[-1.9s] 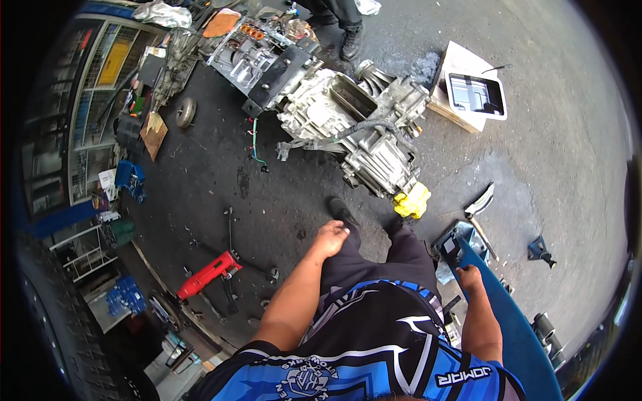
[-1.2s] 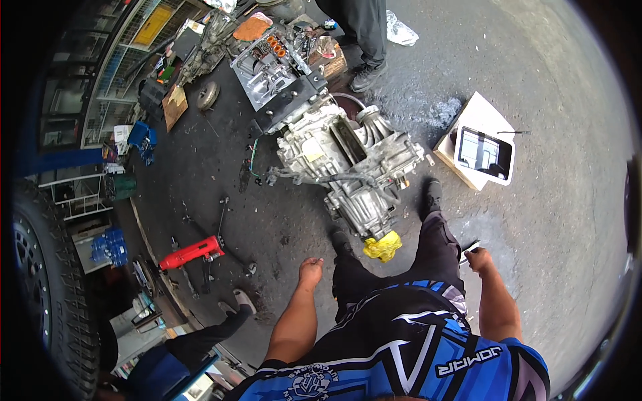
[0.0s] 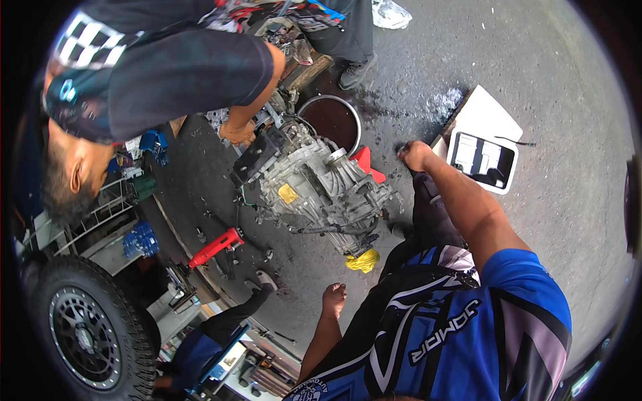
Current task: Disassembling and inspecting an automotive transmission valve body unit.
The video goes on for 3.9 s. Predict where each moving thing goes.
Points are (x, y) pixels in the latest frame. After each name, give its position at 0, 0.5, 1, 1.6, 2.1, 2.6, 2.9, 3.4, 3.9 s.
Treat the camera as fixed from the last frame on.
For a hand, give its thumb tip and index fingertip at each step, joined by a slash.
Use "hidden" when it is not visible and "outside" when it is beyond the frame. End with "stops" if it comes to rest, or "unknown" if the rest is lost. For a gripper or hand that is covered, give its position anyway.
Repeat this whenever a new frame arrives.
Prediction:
left hand: (344, 286)/(342, 285) (334, 285)/(333, 286) (343, 282)/(342, 283) (367, 283)/(367, 284) (367, 290)/(368, 290) (356, 292)/(359, 293) (358, 292)/(360, 292) (359, 286)/(361, 287) (357, 280)/(360, 281)
right hand: (398, 153)/(408, 152) (425, 171)/(431, 173) (438, 182)/(445, 180) (440, 160)/(448, 160) (427, 158)/(429, 156) (393, 153)/(400, 150) (361, 143)/(369, 139) (370, 145)/(379, 139) (374, 144)/(385, 139)

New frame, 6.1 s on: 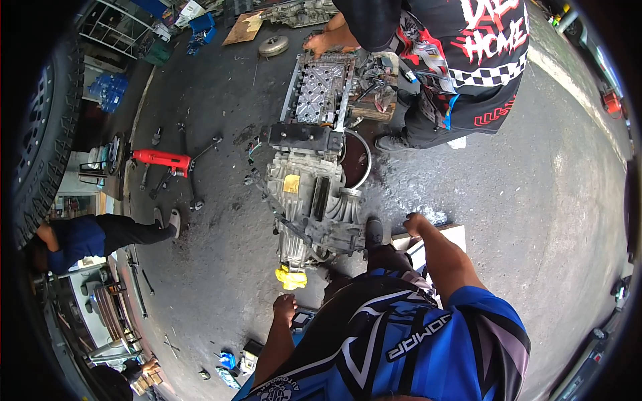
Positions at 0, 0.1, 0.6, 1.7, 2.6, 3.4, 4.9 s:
left hand: (294, 295)/(296, 297) (293, 296)/(296, 297) (294, 295)/(297, 297) (288, 297)/(290, 299) (281, 304)/(282, 304) (288, 309)/(288, 308) (283, 296)/(285, 298)
right hand: (412, 232)/(408, 226) (406, 223)/(407, 216) (402, 218)/(405, 217) (387, 215)/(392, 207) (368, 211)/(369, 202) (338, 201)/(338, 193) (395, 231)/(395, 228)

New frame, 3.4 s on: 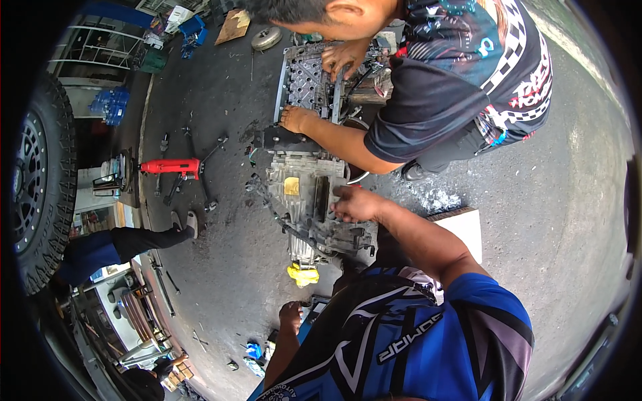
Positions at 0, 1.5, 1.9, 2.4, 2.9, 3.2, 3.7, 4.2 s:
left hand: (300, 305)/(301, 304) (294, 294)/(297, 295) (294, 294)/(297, 296) (294, 294)/(297, 296) (294, 292)/(297, 294) (294, 293)/(295, 293) (280, 292)/(281, 292) (291, 289)/(294, 292)
right hand: (335, 205)/(337, 194) (404, 222)/(405, 218) (402, 221)/(407, 217) (402, 222)/(409, 219) (411, 225)/(406, 219) (402, 220)/(409, 219) (396, 223)/(402, 222) (397, 206)/(403, 196)

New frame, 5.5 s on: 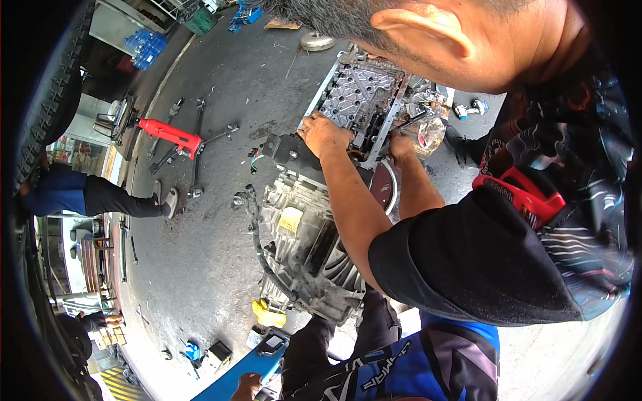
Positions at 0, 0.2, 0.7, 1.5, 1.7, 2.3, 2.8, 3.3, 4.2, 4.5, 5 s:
left hand: (265, 377)/(262, 376) (264, 374)/(264, 375) (265, 373)/(265, 374) (266, 369)/(266, 371) (266, 369)/(266, 371) (266, 370)/(266, 372) (266, 375)/(266, 376) (268, 371)/(268, 372) (270, 370)/(270, 372) (269, 361)/(270, 362) (260, 342)/(263, 343)
right hand: (345, 137)/(353, 118) (361, 132)/(370, 121) (397, 128)/(398, 129) (397, 128)/(396, 131) (398, 127)/(396, 131) (397, 127)/(394, 131) (384, 133)/(380, 139) (395, 129)/(392, 133) (405, 165)/(406, 167) (418, 206)/(421, 204) (425, 308)/(423, 298)

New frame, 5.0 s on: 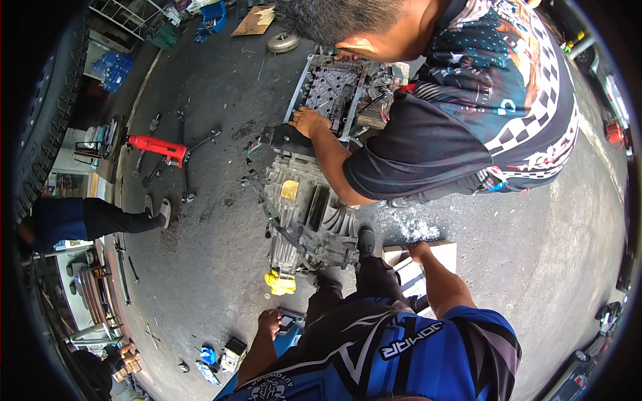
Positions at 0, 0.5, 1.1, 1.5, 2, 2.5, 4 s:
left hand: (277, 311)/(279, 312) (277, 306)/(277, 306) (271, 300)/(273, 299) (266, 298)/(267, 296) (264, 298)/(264, 294) (260, 287)/(262, 288) (260, 289)/(260, 290)
right hand: (411, 253)/(408, 245) (402, 242)/(408, 241) (404, 242)/(403, 238) (399, 244)/(406, 246) (403, 248)/(401, 242) (404, 248)/(404, 244) (398, 246)/(403, 248)

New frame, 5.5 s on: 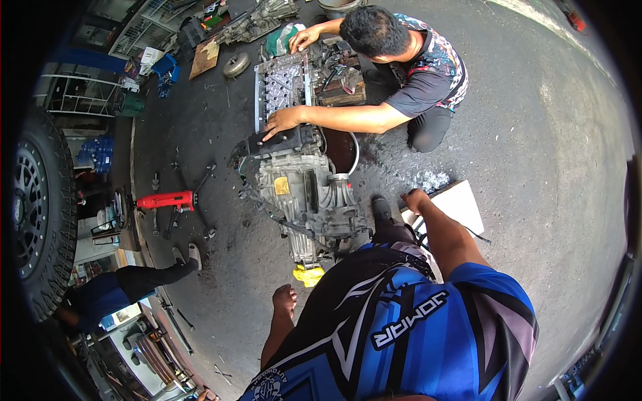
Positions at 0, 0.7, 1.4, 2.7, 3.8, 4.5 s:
left hand: (290, 284)/(292, 284) (292, 286)/(294, 286) (312, 307)/(315, 308) (295, 331)/(299, 332) (247, 288)/(248, 287) (241, 262)/(242, 263)
right hand: (409, 203)/(403, 195) (406, 204)/(401, 195) (395, 196)/(405, 197) (384, 243)/(392, 237) (365, 291)/(370, 294) (352, 297)/(354, 301)

